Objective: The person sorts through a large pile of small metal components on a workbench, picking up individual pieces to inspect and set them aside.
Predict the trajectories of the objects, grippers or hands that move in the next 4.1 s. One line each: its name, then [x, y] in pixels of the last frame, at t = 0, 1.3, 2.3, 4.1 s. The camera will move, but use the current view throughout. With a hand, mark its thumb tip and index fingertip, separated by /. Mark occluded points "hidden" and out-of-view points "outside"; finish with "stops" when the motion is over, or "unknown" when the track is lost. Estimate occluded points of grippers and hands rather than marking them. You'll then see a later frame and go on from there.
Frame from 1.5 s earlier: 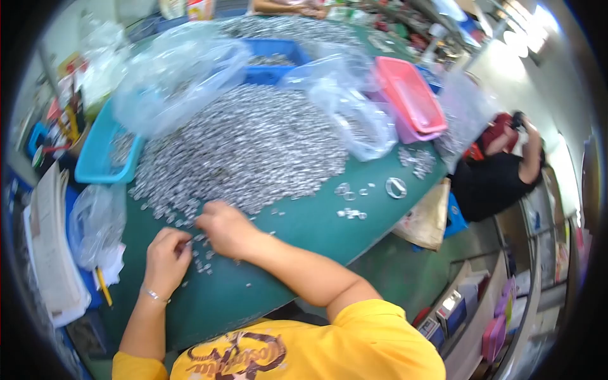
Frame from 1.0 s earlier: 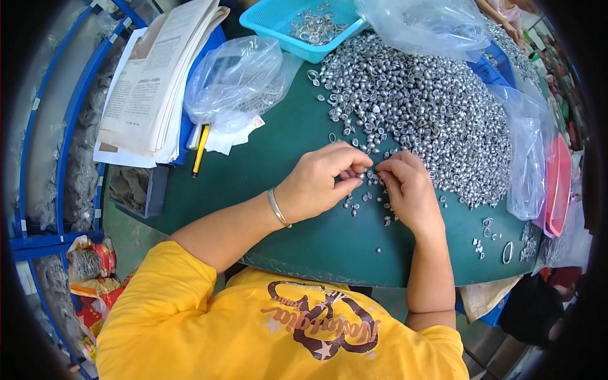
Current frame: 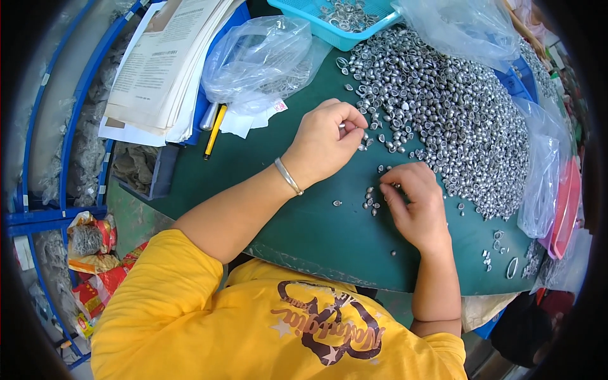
handful of small silver metal caps: [342, 126] hidden [344, 180] [348, 183]
small silver metal cap: hidden [406, 176] [412, 178] [416, 167]
small silver metal cap: hidden [396, 175] [364, 161] [378, 156]
left hand: [362, 131]/[360, 125] [389, 177]/[399, 157] [372, 145]/[380, 155] [371, 134]/[390, 152]
right hand: [390, 186]/[390, 182] [411, 172]/[406, 167] [416, 174]/[412, 167] [422, 166]/[419, 159]

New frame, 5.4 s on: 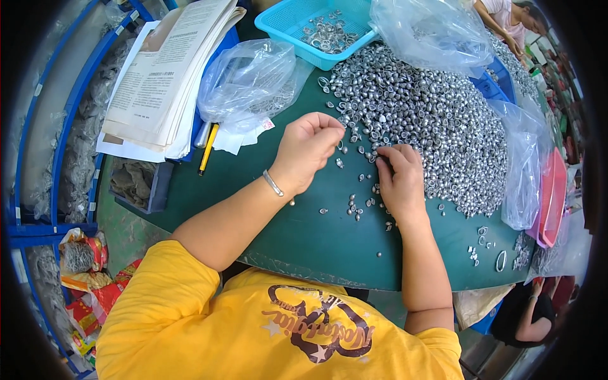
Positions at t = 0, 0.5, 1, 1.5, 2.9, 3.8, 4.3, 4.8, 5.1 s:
left hand: [340, 132]/[341, 131] [368, 158]/[365, 153] [354, 182]/[363, 179] [340, 181]/[351, 174] [341, 152]/[341, 151] [320, 144]/[322, 146] [342, 130]/[337, 124] [330, 142]/[337, 146] [332, 147]/[342, 152]
right hand: [385, 159]/[384, 153] [399, 166]/[393, 160] [400, 179]/[395, 171] [380, 156]/[373, 151] [369, 156]/[364, 150] [354, 145]/[359, 140] [359, 152]/[366, 151] [360, 159]/[372, 158] [379, 143]/[368, 154]

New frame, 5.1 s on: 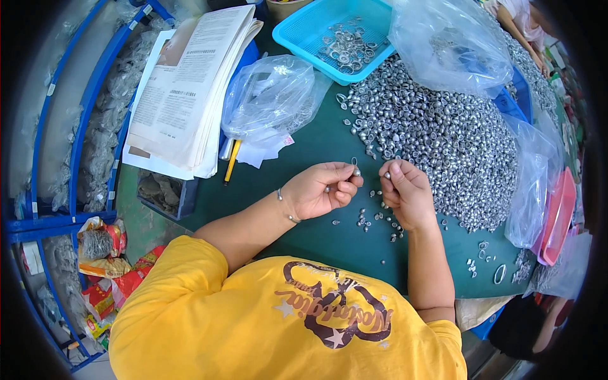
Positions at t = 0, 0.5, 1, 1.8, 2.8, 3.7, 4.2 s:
handful of small silver metal caps: [328, 189] [314, 187] [323, 180] [335, 170] [323, 131] hidden hidden
left hand: [348, 166]/[357, 171] [335, 170]/[342, 170] [363, 145]/[366, 138] [347, 160]/[351, 162] [344, 135]/[343, 131] [349, 148]/[345, 140] [341, 148]/[338, 140]
right hand: [392, 163]/[381, 173] [409, 166]/[405, 175] [374, 154]/[375, 150] [372, 148]/[382, 148] [378, 155]/[376, 158] [393, 165]/[382, 171] [363, 138]/[362, 132]

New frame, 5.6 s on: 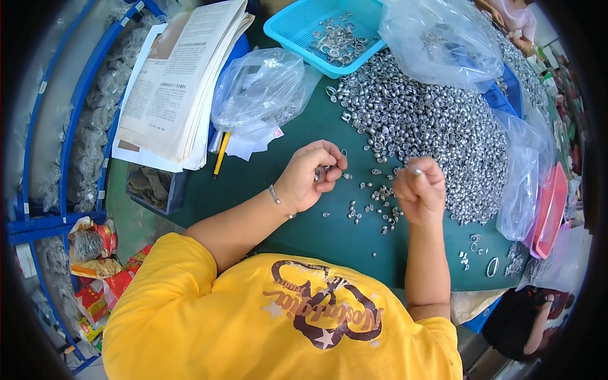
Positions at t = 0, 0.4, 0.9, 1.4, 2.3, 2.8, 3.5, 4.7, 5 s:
handful of small silver metal caps: [321, 173] [330, 169] [343, 163] [356, 157] [328, 100] [340, 128] hidden hidden hidden
handful of small silver metal caps: hidden hidden hidden [435, 185] [416, 185] [416, 187] hidden hidden hidden
left hand: [332, 156]/[336, 155] [371, 152]/[372, 148] [376, 162]/[382, 153] [375, 169]/[380, 156] [361, 100]/[356, 87] [365, 129]/[366, 122] [354, 155]/[351, 151] [346, 162]/[355, 160] [342, 164]/[350, 159]
right hand: [417, 176]/[415, 171] [400, 161]/[397, 156] [395, 166]/[395, 159] [443, 168]/[434, 173] [395, 171]/[396, 166] [395, 175]/[397, 170] [386, 155]/[385, 152] [392, 174]/[380, 169] [387, 155]/[384, 154]

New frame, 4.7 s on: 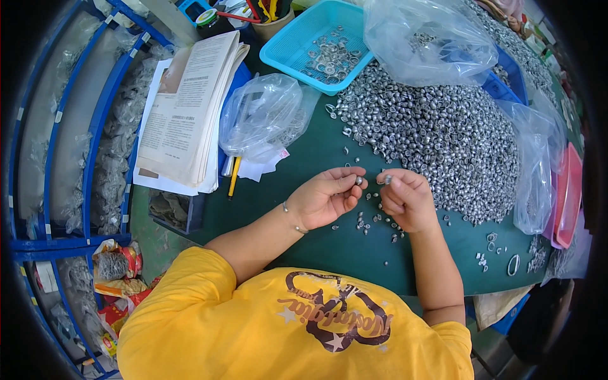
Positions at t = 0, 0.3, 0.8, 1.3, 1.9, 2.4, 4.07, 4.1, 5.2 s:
small silver metal cap: [359, 180] [360, 181] [360, 182] [337, 164] hidden hidden hidden hidden hidden
left hand: [350, 176]/[359, 172] [347, 178]/[355, 172] [348, 180]/[355, 174] [329, 155]/[337, 154] [349, 150]/[345, 147] [361, 152]/[361, 144] [358, 185]/[364, 188] [357, 185]/[363, 187] [368, 187]/[372, 182]
right hand: [395, 183]/[383, 179] [393, 164]/[390, 164] [385, 160]/[385, 163] [400, 182]/[398, 193] [389, 141]/[390, 138] [391, 161]/[392, 159] [414, 181]/[410, 189] [414, 179]/[411, 187] [385, 192]/[386, 190]

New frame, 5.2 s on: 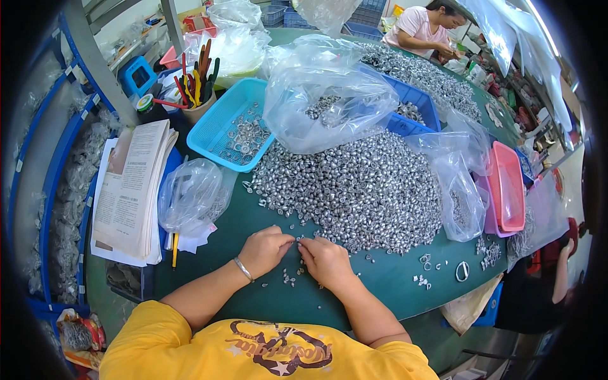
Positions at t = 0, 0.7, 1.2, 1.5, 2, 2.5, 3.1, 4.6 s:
handful of small silver metal caps: hidden hidden [270, 254] [256, 246] [245, 243] hidden hidden hidden
left hand: [289, 246]/[292, 241] [276, 245]/[277, 240] [285, 256]/[285, 251] [277, 246]/[275, 244] [256, 242]/[259, 239] [273, 243]/[276, 242] [273, 250]/[274, 244] [311, 245]/[315, 240]
right hand: [303, 248]/[304, 245] [314, 248]/[311, 244] [310, 251]/[309, 247] [303, 250]/[304, 247] [295, 260]/[293, 253] [334, 252]/[330, 267] [318, 259]/[316, 255] [308, 223]/[298, 226]

